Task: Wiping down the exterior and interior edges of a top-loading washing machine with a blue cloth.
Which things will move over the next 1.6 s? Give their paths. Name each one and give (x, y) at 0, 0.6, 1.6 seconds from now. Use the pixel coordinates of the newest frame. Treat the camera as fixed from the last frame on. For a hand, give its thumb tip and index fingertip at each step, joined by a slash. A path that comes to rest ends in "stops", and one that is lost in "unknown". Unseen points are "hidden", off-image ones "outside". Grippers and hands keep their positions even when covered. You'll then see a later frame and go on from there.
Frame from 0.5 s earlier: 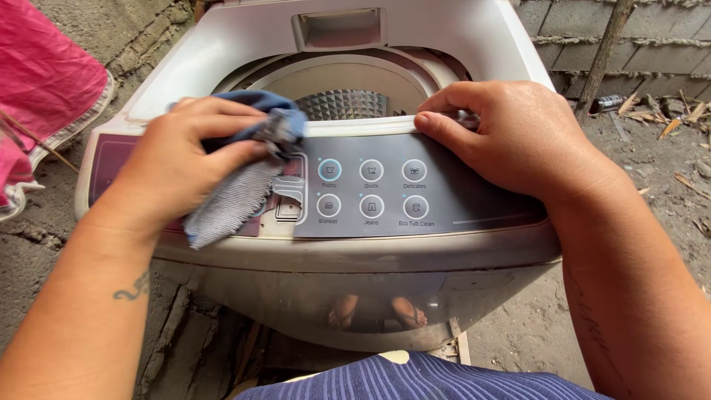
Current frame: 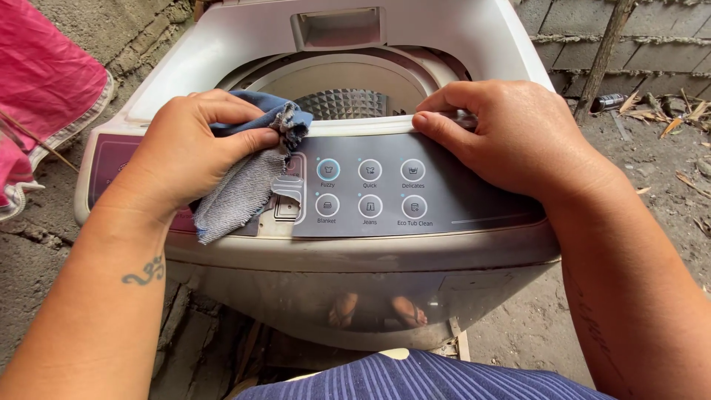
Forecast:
blue cloth: (253, 162) (272, 155) (274, 158)
left hand: (280, 143)/(281, 125) (292, 139)/(285, 129) (296, 141)/(298, 134)

